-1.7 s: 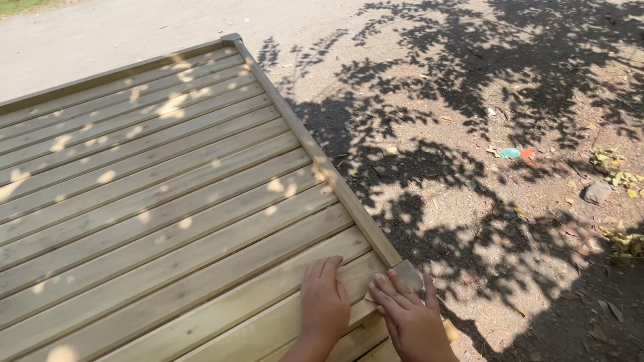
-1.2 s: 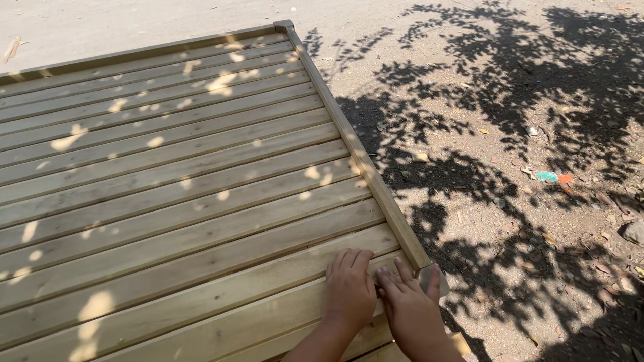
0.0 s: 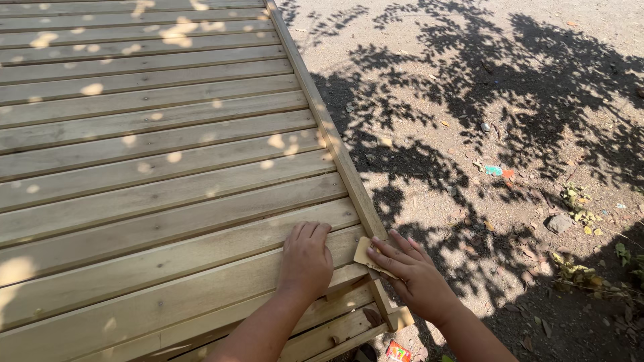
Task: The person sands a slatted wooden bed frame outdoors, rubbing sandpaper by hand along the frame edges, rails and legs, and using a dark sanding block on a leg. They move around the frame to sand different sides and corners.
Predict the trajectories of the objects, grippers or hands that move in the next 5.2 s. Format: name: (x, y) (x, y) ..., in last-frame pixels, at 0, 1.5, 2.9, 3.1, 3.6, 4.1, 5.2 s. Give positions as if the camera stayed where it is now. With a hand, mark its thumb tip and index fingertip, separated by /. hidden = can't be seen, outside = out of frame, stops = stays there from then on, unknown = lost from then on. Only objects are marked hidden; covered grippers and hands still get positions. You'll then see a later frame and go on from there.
tan and black folded sandpaper: (370, 254) (351, 257) (373, 257) (370, 228) (371, 246) (369, 246) (365, 228)
right hand: (385, 271)/(364, 247) (357, 271)/(352, 247) (378, 272)/(376, 244) (374, 257)/(375, 232) (377, 269)/(378, 240) (372, 264)/(366, 237) (361, 238)/(379, 226)

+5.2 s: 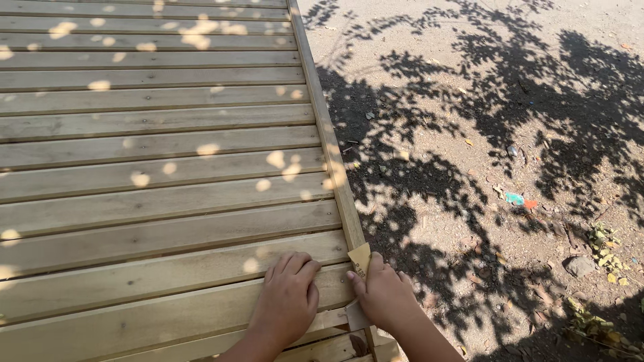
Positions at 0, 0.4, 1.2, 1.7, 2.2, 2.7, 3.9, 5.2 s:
tan and black folded sandpaper: (360, 258) (357, 250) (359, 248) (344, 196) (345, 204) (359, 245) (349, 204) (360, 246)
left hand: (313, 285)/(316, 268) (318, 281)/(318, 261) (315, 268)/(311, 247) (309, 267)/(304, 245) (306, 266)/(302, 245) (307, 267)/(302, 245) (312, 266)/(305, 243) (311, 264)/(311, 240)
right hand: (353, 270)/(376, 258) (353, 263)/(368, 252) (356, 266)/(373, 258) (341, 211)/(357, 188) (338, 219)/(353, 192) (352, 257)/(378, 204) (341, 222)/(350, 193) (351, 264)/(367, 219)

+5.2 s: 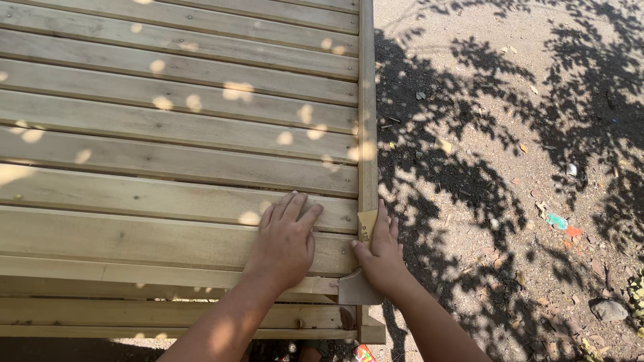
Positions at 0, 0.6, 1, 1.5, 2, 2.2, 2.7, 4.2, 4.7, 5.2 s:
tan and black folded sandpaper: (367, 225) (367, 206) (368, 212) (367, 200) (367, 207) (368, 210) (367, 190) (368, 196) (369, 192) (369, 200)
right hand: (353, 241)/(382, 199) (354, 220)/(384, 179) (356, 225)/(386, 185) (355, 214)/(384, 174) (369, 215)/(383, 186) (368, 212)/(381, 186) (364, 196)/(380, 169) (367, 201)/(380, 177) (368, 199)/(381, 175) (369, 207)/(381, 184)

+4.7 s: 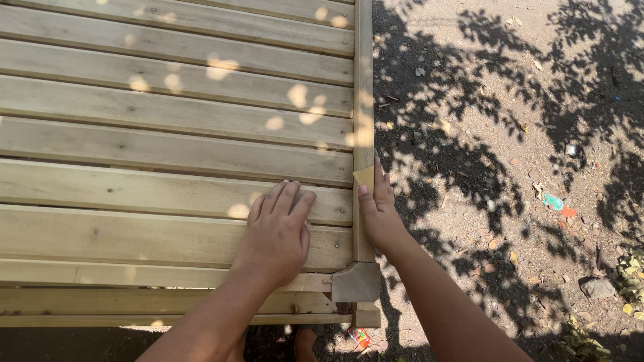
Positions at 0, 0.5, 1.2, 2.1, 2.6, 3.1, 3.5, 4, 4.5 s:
tan and black folded sandpaper: (364, 179) (364, 188) (365, 217) (367, 193) (356, 130) (347, 66) (345, 164) (306, 252) (295, 257)
left hand: (305, 222)/(307, 192) (305, 223)/(307, 192) (304, 223)/(308, 192) (304, 228)/(307, 195) (330, 235)/(328, 197) (297, 215)/(285, 188) (305, 206)/(299, 185) (294, 257)/(297, 239) (313, 266)/(301, 247)
right hand: (363, 187)/(377, 161) (364, 196)/(377, 170) (365, 225)/(377, 196) (367, 206)/(377, 186) (356, 140)/(365, 124) (342, 74)/(359, 40) (346, 179)/(353, 176) (340, 241)/(327, 220) (337, 229)/(319, 202)

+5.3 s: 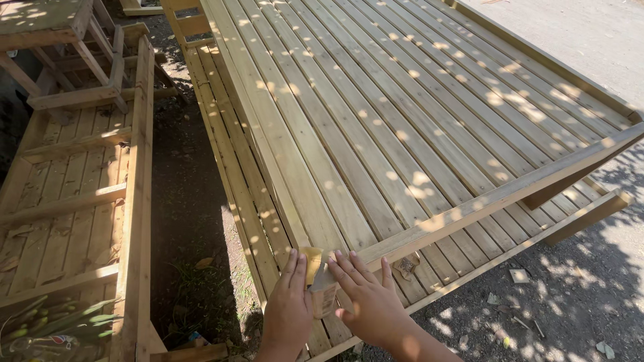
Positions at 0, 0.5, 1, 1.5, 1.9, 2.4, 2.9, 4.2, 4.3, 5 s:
tan and black folded sandpaper: (311, 263) (322, 270) (323, 265) (325, 260) (318, 274) (311, 289) (304, 302) (302, 263) (301, 263) (298, 257)
left hand: (311, 284)/(304, 253) (320, 287)/(320, 258) (314, 290)/(319, 259) (325, 264)/(333, 243) (314, 266)/(315, 252) (319, 286)/(323, 258) (305, 310)/(305, 303) (297, 268)/(305, 260) (305, 269)/(305, 257) (297, 252)/(309, 245)
right hand: (339, 314)/(332, 259) (333, 292)/(338, 241) (327, 292)/(342, 236) (328, 294)/(340, 239) (328, 295)/(341, 239) (332, 298)/(332, 254) (328, 294)/(325, 255) (325, 278)/(321, 242) stops

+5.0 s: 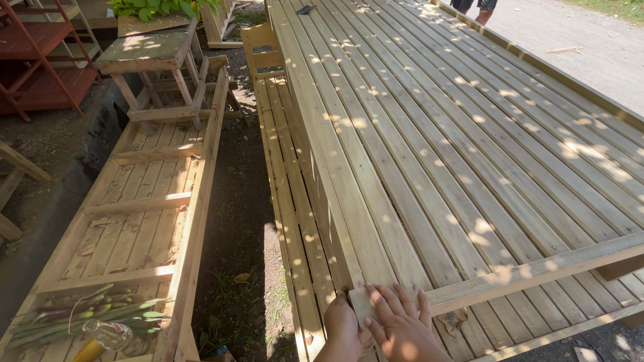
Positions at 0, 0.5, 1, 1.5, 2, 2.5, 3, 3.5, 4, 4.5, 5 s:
tan and black folded sandpaper: (341, 295) (343, 283) (341, 301) (340, 318) (337, 317) (337, 302) (339, 268) (338, 252) (338, 260) (336, 283) hidden
left hand: (341, 289)/(353, 283) (336, 281)/(352, 281) (340, 301)/(349, 289) (340, 312)/(351, 301) (338, 311)/(343, 297) (338, 304)/(343, 287) (340, 282)/(341, 260) (339, 266)/(351, 253) (337, 276)/(350, 273) (335, 284)/(347, 278) (342, 292)/(352, 293)
right hand: (370, 321)/(372, 285) (368, 322)/(370, 286) (363, 325)/(375, 285) (375, 347)/(371, 303) (355, 339)/(373, 309) (368, 315)/(376, 293) (360, 306)/(377, 287) (354, 320)/(367, 297) (352, 321)/(362, 299) (347, 322)/(358, 296) (348, 323)/(353, 297)

